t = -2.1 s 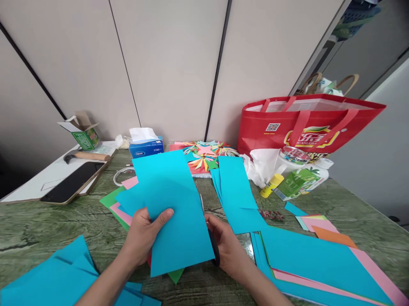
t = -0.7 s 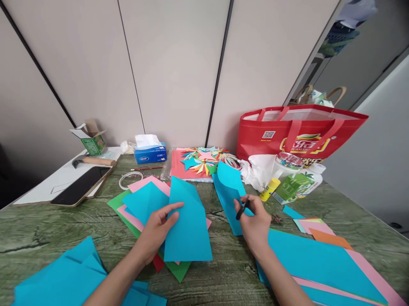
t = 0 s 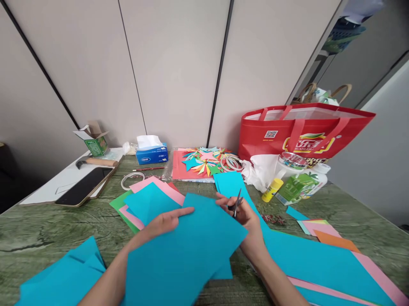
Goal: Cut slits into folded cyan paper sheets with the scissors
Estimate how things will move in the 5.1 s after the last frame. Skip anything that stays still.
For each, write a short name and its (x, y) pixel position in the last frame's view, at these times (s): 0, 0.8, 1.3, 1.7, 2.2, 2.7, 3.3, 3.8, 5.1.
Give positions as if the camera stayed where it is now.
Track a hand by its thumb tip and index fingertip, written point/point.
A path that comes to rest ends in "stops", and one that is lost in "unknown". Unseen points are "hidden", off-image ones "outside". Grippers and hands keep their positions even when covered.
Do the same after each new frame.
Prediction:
black-handled scissors: (235, 207) (236, 211) (257, 198) (220, 222) (225, 219) (219, 230) (217, 224) (219, 228) (240, 203)
narrow cyan paper piece: (222, 269) (227, 202) (240, 195) stops
narrow cyan paper piece: (182, 251) (195, 229) (191, 222) (189, 220) (189, 224) (194, 227) (194, 225) (195, 224) (210, 210)
left hand: (180, 214)/(181, 202) (184, 216)/(183, 200) (174, 210)/(177, 194) (173, 210)/(176, 194) (174, 209)/(176, 206) (182, 214)/(182, 214) (181, 215)/(181, 216) (182, 216)/(181, 218) (177, 209)/(177, 197)
right hand: (223, 214)/(231, 209) (222, 210)/(231, 203) (258, 202)/(258, 190) (207, 225)/(208, 219) (213, 218)/(211, 214) (201, 241)/(199, 218) (201, 234)/(198, 221) (201, 231)/(197, 223) (227, 205)/(230, 199)

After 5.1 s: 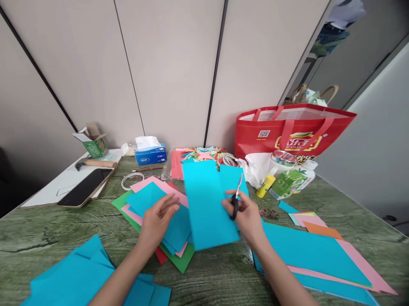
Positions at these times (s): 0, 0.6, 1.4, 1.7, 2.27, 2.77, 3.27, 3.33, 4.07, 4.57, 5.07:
black-handled scissors: (236, 199) (201, 219) (214, 217) (231, 206) (250, 197) (230, 207) (229, 222) (228, 221) (223, 211) (223, 209) (225, 214)
narrow cyan paper piece: (208, 203) (234, 193) stops
creased cyan paper sheet: (160, 212) (160, 212) (172, 218) (181, 210) (200, 210) (196, 179) (223, 200) (227, 201) (200, 205) (194, 201) (191, 200)
left hand: (177, 206)/(177, 195) (164, 203)/(162, 191) (163, 199)/(155, 184) (154, 194)/(142, 182) (171, 203)/(168, 199) (153, 194)/(160, 199) (191, 217)/(198, 206) (192, 218)/(198, 206) (185, 212)/(191, 210) (183, 209)/(189, 200) (185, 214)/(194, 213)
right hand: (223, 201)/(226, 195) (200, 228)/(194, 218) (205, 215)/(209, 213) (218, 205)/(225, 203) (236, 194)/(243, 192) (219, 206)/(224, 201) (222, 205)/(219, 201) (224, 204)/(220, 201) (216, 208)/(217, 201) (216, 207)/(217, 200) (217, 210)/(220, 205)

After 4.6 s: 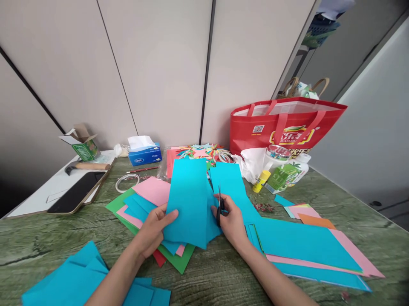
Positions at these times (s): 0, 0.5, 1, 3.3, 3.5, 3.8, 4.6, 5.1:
black-handled scissors: (220, 207) (223, 212) (221, 209) hidden hidden hidden (211, 224) (234, 204)
creased cyan paper sheet: (189, 202) (190, 206) (189, 202) (194, 213) (195, 214) (194, 212) (178, 210) (186, 195)
left hand: (179, 210)/(185, 200) (181, 215)/(191, 213) (179, 210)/(186, 204) (189, 224)/(196, 216) (190, 226)/(199, 222) (189, 224)/(197, 219) (171, 215)/(179, 204) (169, 210)/(174, 196)

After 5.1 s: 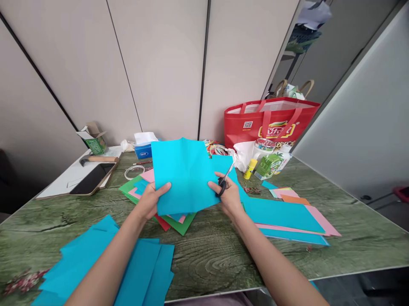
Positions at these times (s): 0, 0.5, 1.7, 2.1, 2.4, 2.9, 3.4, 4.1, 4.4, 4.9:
black-handled scissors: (224, 183) (234, 181) (193, 207) stops
creased cyan paper sheet: (185, 176) (177, 164) (170, 158) (171, 159) (169, 159) (172, 161) stops
left hand: (172, 184)/(175, 177) (166, 179)/(165, 172) (156, 174)/(157, 172) (167, 180)/(162, 170) (164, 179)/(159, 170) (165, 180)/(162, 173) stops
right hand: (211, 183)/(215, 174) (220, 179)/(225, 170) (184, 210)/(182, 204) (189, 211)/(184, 205) (190, 212)/(185, 205) (189, 213)/(185, 207) (190, 214)/(185, 207) (189, 215)/(186, 210) (188, 214)/(185, 210) (188, 212)/(185, 210)

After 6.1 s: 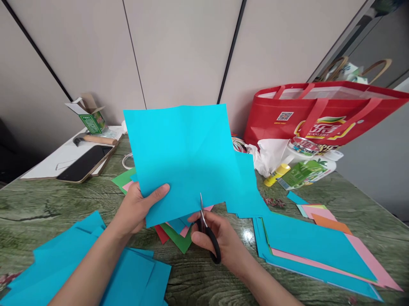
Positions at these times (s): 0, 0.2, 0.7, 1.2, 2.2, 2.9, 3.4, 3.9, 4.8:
black-handled scissors: (205, 226) (205, 226) (210, 215) (214, 209) (166, 258) (123, 285) (221, 218) (217, 220) (218, 225)
creased cyan paper sheet: (185, 162) (184, 163) (196, 154) (206, 152) (146, 108) (92, 108) (185, 160) (177, 143) (194, 162)
left hand: (168, 185)/(166, 172) (168, 185)/(167, 174) (181, 170)/(179, 159) (190, 169)/(190, 159) (147, 142)/(142, 128) (94, 152)/(93, 137) (176, 179)/(175, 169) (166, 172)/(165, 166) (181, 187)/(179, 186)
right hand: (194, 235)/(191, 225) (193, 235)/(190, 227) (198, 221)/(195, 216) (204, 210)/(200, 208) (151, 278)/(152, 257) (114, 303)/(119, 273) (208, 229)/(208, 216) (206, 232)/(204, 215) (207, 233)/(202, 220)

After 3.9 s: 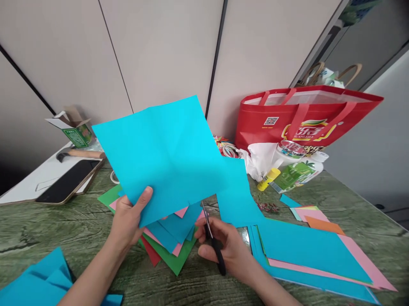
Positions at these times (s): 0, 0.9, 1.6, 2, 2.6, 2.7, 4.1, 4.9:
creased cyan paper sheet: (166, 157) (184, 176) (186, 177) (186, 178) (187, 179) (187, 179) (193, 183) (198, 185)
left hand: (155, 189)/(155, 181) (171, 204)/(170, 202) (171, 207)/(173, 202) (172, 207)/(172, 204) (173, 207)/(173, 204) (173, 206)/(174, 205) (176, 211)/(178, 214) (180, 214)/(181, 218)
right hand: (199, 252)/(197, 231) (200, 254)/(195, 238) (199, 255)/(197, 239) (199, 253)/(198, 242) (198, 250)/(199, 245) (198, 248)/(200, 245) (198, 249)/(201, 247) (200, 250)/(198, 240)

